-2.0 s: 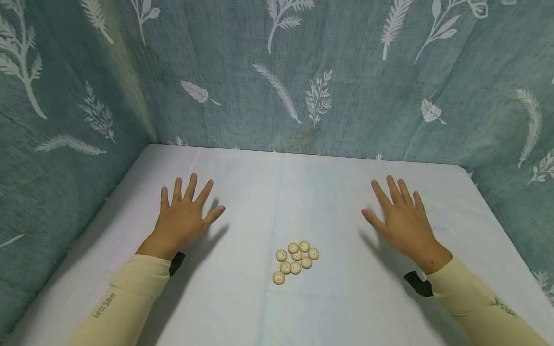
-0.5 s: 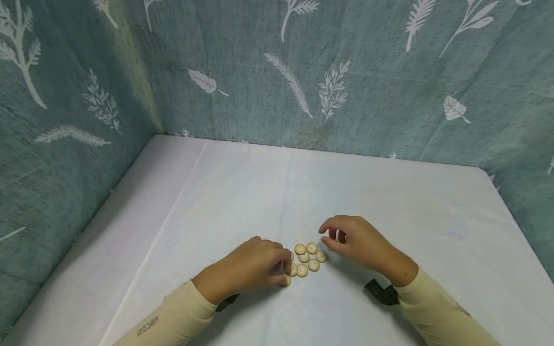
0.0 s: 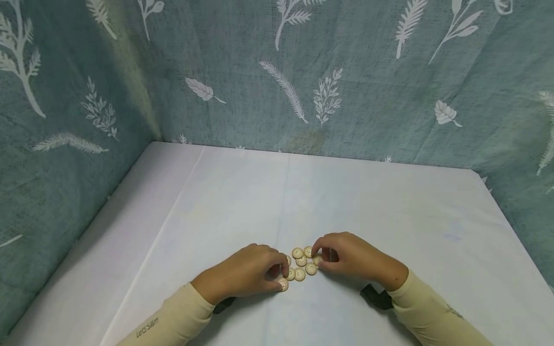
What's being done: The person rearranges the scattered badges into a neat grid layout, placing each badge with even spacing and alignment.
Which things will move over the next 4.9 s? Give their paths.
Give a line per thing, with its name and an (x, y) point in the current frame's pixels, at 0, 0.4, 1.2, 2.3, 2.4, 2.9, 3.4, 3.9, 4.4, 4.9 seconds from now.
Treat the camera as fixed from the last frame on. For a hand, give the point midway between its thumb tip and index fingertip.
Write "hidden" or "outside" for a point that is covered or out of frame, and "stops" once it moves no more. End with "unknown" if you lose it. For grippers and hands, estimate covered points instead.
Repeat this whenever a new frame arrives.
round cream button badge: (318, 260) (318, 262) (319, 261) (320, 260) (320, 260) (322, 257) (325, 251) (327, 248) (330, 241) (331, 240)
right hand: (309, 260) (310, 262) (312, 260) (313, 261) (313, 260) (314, 257) (317, 254) (320, 249) (322, 242) (323, 241)

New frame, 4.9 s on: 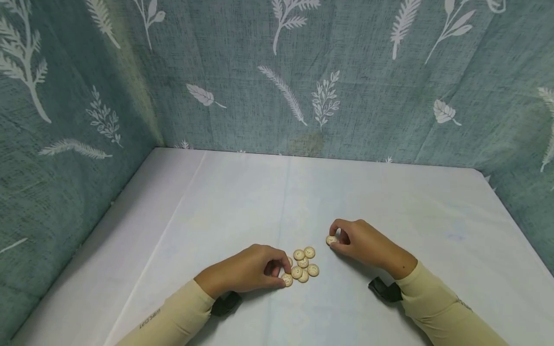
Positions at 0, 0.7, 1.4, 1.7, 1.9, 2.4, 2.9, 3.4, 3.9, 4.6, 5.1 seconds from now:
right hand: (324, 241) (323, 242) (322, 241) (322, 242) (322, 242) (319, 245) (314, 251) (309, 259) (307, 265) (304, 268) (305, 269)

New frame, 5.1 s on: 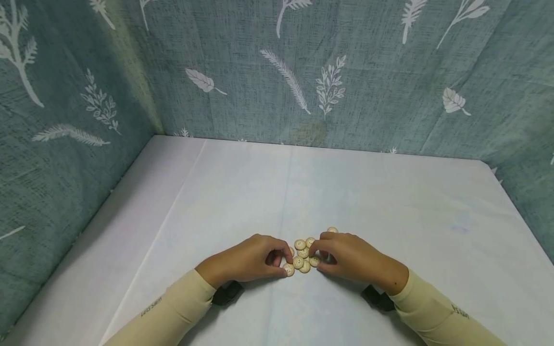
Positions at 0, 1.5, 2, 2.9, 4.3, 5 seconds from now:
round cream button badge: (314, 261) (314, 261) (314, 260) (314, 259) (320, 254) (327, 243)
right hand: (307, 262) (307, 261) (306, 261) (306, 261) (311, 254) (319, 244)

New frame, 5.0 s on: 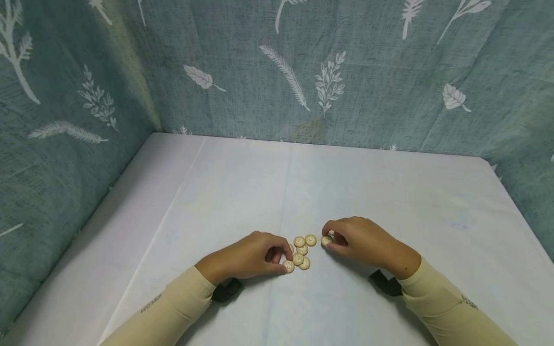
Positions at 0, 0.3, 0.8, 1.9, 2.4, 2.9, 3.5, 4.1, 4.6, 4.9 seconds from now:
round cream button badge: (326, 240) (330, 236) (336, 231) (344, 230) stops
right hand: (318, 242) (322, 238) (330, 233) (335, 232) (335, 232) (335, 231) (333, 230) (324, 237) (314, 246) (310, 247)

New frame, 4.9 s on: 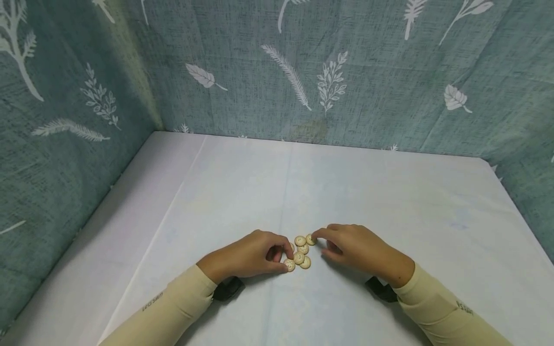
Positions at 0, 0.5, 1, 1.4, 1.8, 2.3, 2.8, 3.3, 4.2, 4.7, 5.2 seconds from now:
round cream button badge: (311, 239) (311, 241) (311, 240) (312, 240) (316, 243) (317, 244) (319, 246) (320, 247) (325, 248) (330, 242) (331, 237)
right hand: (311, 246) (307, 245) (306, 246) (307, 247) (310, 246) (311, 245) (311, 247) (313, 247) (318, 248) (322, 241) (325, 237)

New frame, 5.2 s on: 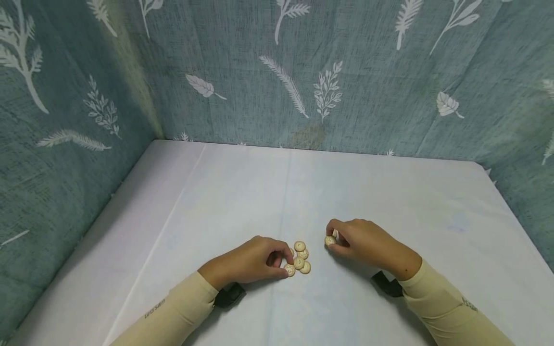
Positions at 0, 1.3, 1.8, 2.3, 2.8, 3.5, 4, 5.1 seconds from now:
round cream button badge: (330, 241) (353, 235) stops
right hand: (324, 241) (347, 236) (348, 236) (348, 236) (348, 236) (345, 235) (338, 238) (318, 256)

